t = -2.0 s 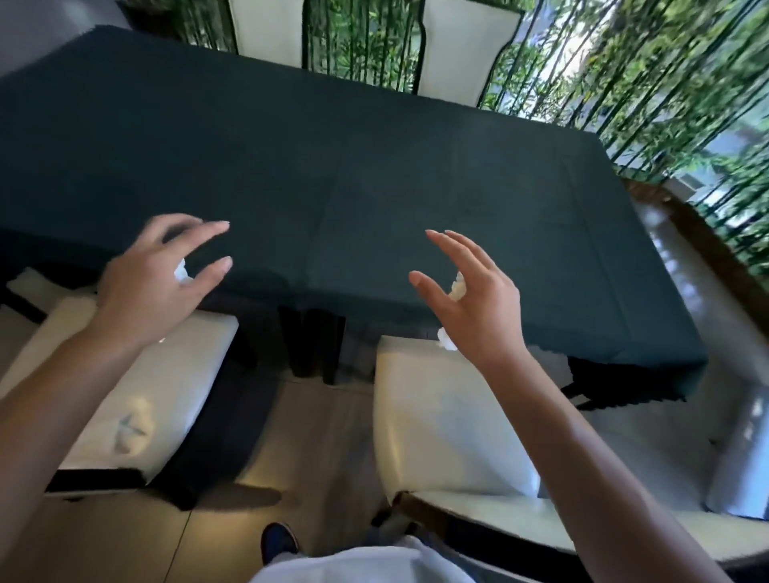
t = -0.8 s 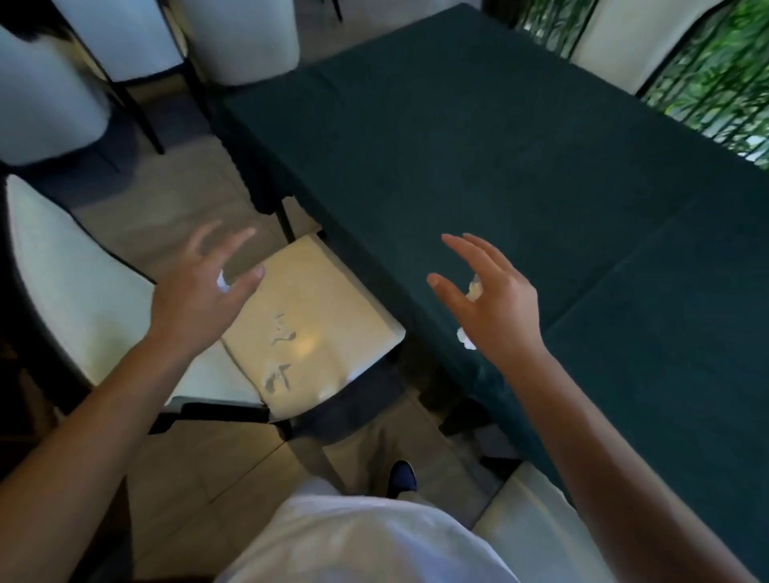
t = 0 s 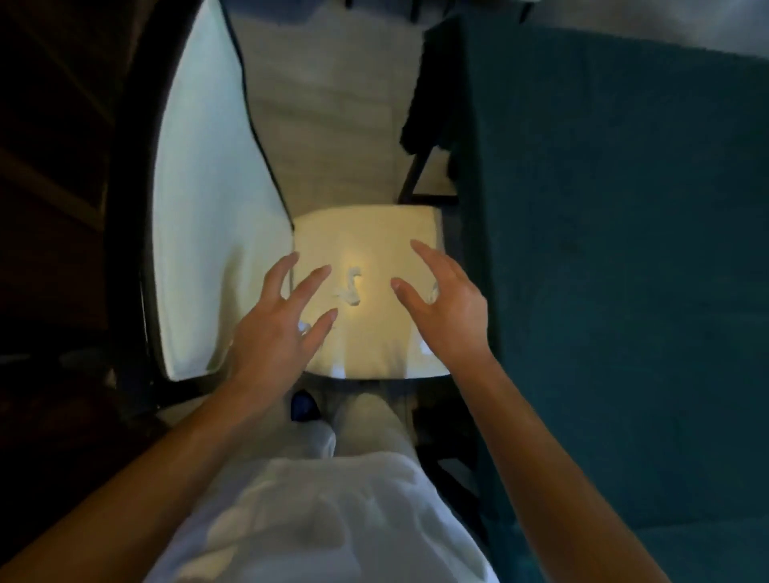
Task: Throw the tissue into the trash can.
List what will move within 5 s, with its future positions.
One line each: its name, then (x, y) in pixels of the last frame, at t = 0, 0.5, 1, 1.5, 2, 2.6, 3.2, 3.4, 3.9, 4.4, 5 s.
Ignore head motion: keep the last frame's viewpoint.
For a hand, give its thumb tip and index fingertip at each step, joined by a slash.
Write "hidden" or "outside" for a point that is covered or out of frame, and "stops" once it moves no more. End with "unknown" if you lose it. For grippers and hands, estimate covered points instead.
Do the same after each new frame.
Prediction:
crumpled white tissue: (303, 327) hidden hidden hidden (316, 308) (327, 245) (303, 216) (190, 194) outside outside outside
crumpled white tissue: (430, 325) hidden hidden hidden hidden (412, 247) (403, 232) (412, 246) (481, 169) (185, 81) (203, 7)
small tissue scrap: (320, 334) (320, 334) (320, 334) (313, 316) (315, 311) hidden hidden hidden hidden hidden hidden
small tissue scrap: (350, 287) (350, 287) (350, 287) (350, 287) (364, 286) (399, 222) hidden hidden hidden hidden hidden
left hand: (332, 313)/(324, 271) (348, 295)/(327, 272) (340, 302)/(317, 285) (316, 321)/(306, 301) (311, 302)/(316, 307) (342, 244)/(330, 243) (330, 198)/(326, 160) (230, 163)/(229, 114) (16, 44)/outside unknown
right hand: (398, 278)/(418, 241) (375, 266)/(382, 242) (348, 278)/(359, 249) (347, 299)/(344, 276) (369, 278)/(359, 282) (389, 210)/(390, 214) (412, 198)/(380, 179) (403, 178)/(377, 156) (408, 100)/(423, 0) outside outside

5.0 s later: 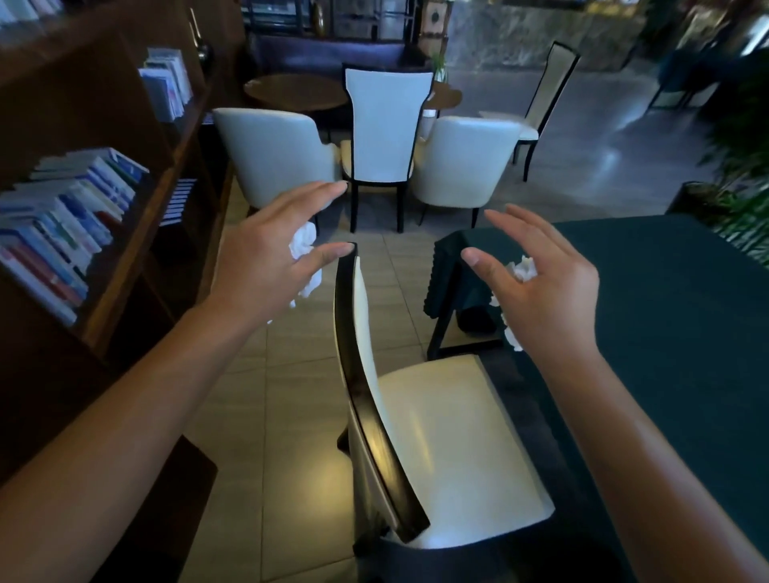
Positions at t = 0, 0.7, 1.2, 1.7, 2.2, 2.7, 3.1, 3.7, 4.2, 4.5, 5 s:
crumpled white tissue: (304, 252) (275, 169) (254, 132) (310, 102) (365, 93) (394, 79) (438, 77) (488, 70) (533, 77) (554, 85) (564, 105)
crumpled white tissue: (518, 286) (392, 225) (339, 170) (380, 131) (410, 114) (417, 88) (460, 84) (493, 74) (532, 85) (550, 87) (556, 102)
left hand: (344, 244)/(335, 182) (309, 172)/(314, 129) (283, 136)/(290, 100) (332, 101)/(341, 87) (383, 93)/(393, 82) (410, 77)/(422, 70) (453, 75)/(463, 71) (501, 69)/(513, 64) (547, 75)/(561, 68) (569, 83)/(583, 80) (578, 111)/(586, 113)
right hand: (472, 251)/(493, 213) (372, 195)/(408, 162) (329, 151)/(363, 124) (372, 118)/(396, 102) (409, 106)/(431, 94) (422, 83)/(444, 73) (462, 77)/(484, 74) (505, 70)/(525, 66) (555, 77)/(571, 72) (575, 82)/(590, 78) (563, 118)/(578, 111)

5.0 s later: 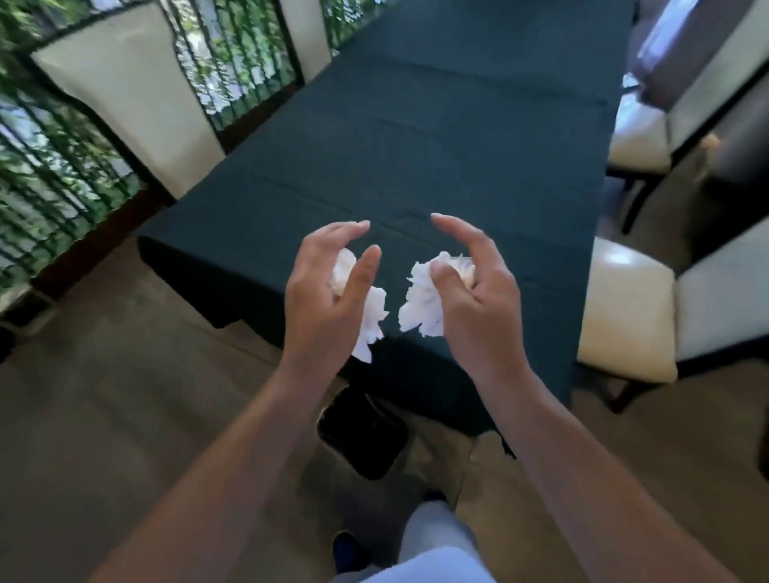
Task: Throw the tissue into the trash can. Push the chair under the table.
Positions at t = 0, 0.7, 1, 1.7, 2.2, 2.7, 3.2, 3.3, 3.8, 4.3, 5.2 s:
crumpled white tissue: (361, 301) (379, 323) (342, 352) (345, 422) (346, 437) (357, 430) (369, 435) stops
crumpled white tissue: (430, 292) (392, 325) (344, 343) (347, 417) (348, 435) (360, 429) (371, 435) stops
left hand: (371, 250)/(369, 230) (380, 285)/(392, 298) (338, 298)/(352, 316) (355, 391)/(357, 397) (356, 399)/(354, 414) unknown
right hand: (440, 262)/(436, 219) (384, 309)/(379, 290) (340, 321)/(344, 307) (357, 396)/(355, 387) (357, 418)/(364, 417) (369, 422)/(372, 423) (361, 448)/(370, 443) (384, 442)/(377, 446) (370, 429)/(369, 425) (375, 423)/(391, 415) (236, 329)/(260, 278)

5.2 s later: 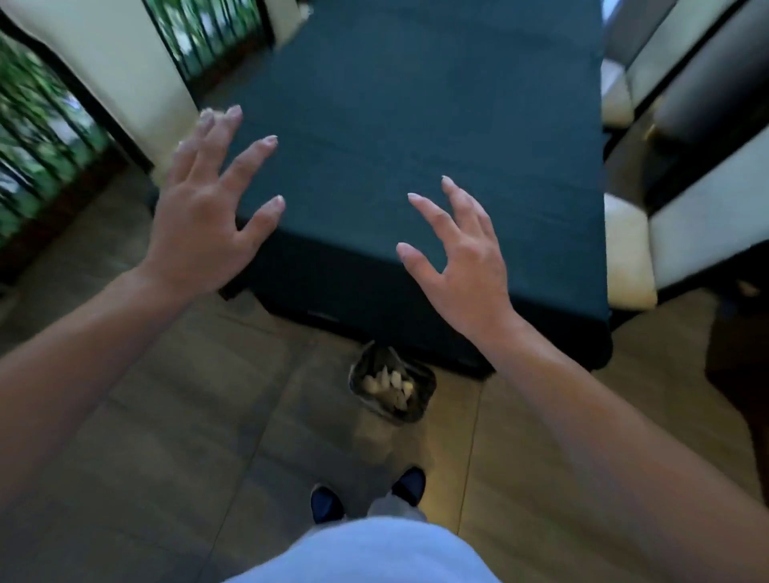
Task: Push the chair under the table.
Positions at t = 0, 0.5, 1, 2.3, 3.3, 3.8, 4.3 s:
left hand: (279, 195)/(265, 138) outside outside outside outside outside outside
right hand: (403, 243)/(416, 196) outside outside outside outside outside outside

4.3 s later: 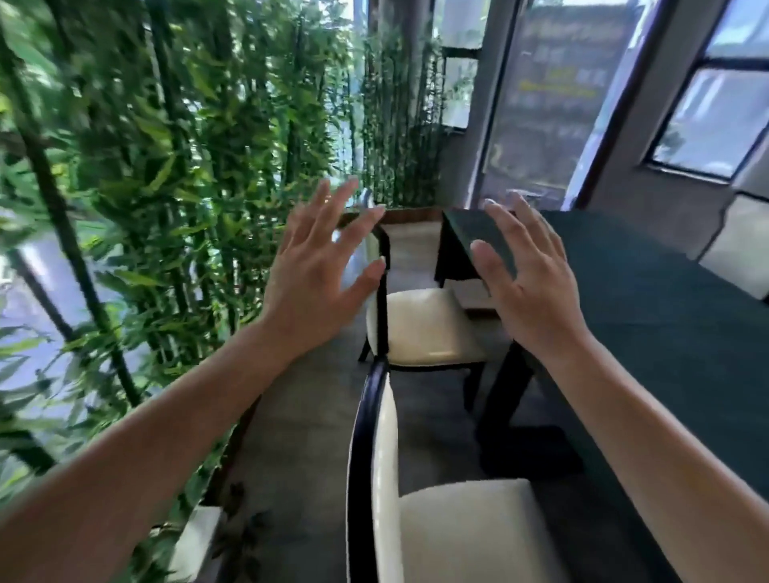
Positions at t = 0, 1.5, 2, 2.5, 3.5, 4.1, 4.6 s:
cream chair with black frame: (421, 511) (421, 511) (421, 511) (421, 511) (432, 568) outside (468, 561)
left hand: (379, 256)/(373, 206) (536, 339)/(580, 311) (384, 419)/(425, 410) (334, 468)/(376, 450) (379, 426)/(409, 395) (398, 442)/(432, 416) (427, 416)/(459, 393)
right hand: (481, 242)/(491, 201) (625, 438)/(724, 446) (413, 502)/(478, 522) (345, 525)/(394, 550) (376, 536)/outside (407, 565)/outside (434, 524)/outside

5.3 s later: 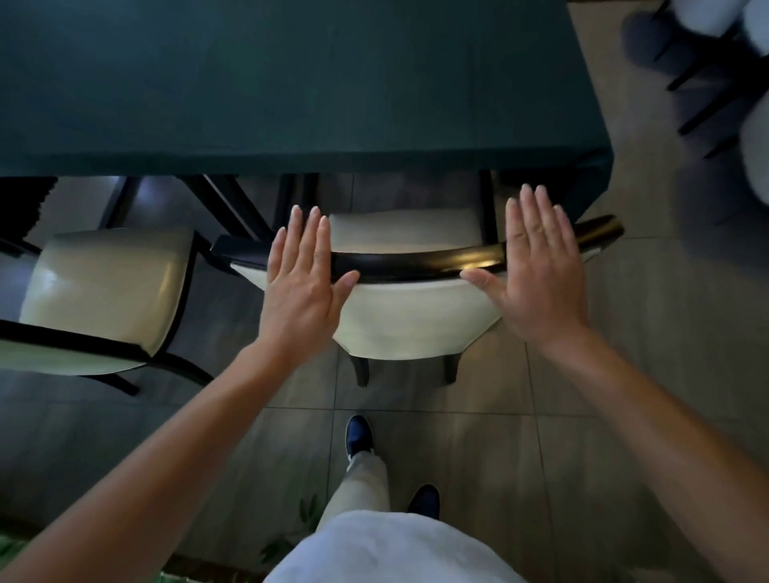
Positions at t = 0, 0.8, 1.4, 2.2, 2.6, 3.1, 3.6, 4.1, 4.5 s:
cream chair with black frame: (408, 286) (397, 273) (392, 254) (403, 235) (390, 212) (369, 232) (363, 219) (365, 195) (370, 193)
left hand: (353, 267)/(320, 221) (338, 235)/(305, 192) (346, 209)/(307, 164) (368, 173)/(331, 131) (342, 127)/(312, 90) (300, 146)/(282, 110) (291, 130)/(278, 94) (299, 81)/(285, 53) (302, 101)/(279, 74)
right hand: (465, 265)/(522, 199) (439, 243)/(499, 189) (432, 209)/(495, 159) (455, 167)/(514, 116) (426, 128)/(490, 81) (380, 155)/(437, 119) (369, 136)/(423, 104) (380, 94)/(421, 62) (381, 83)/(410, 50)

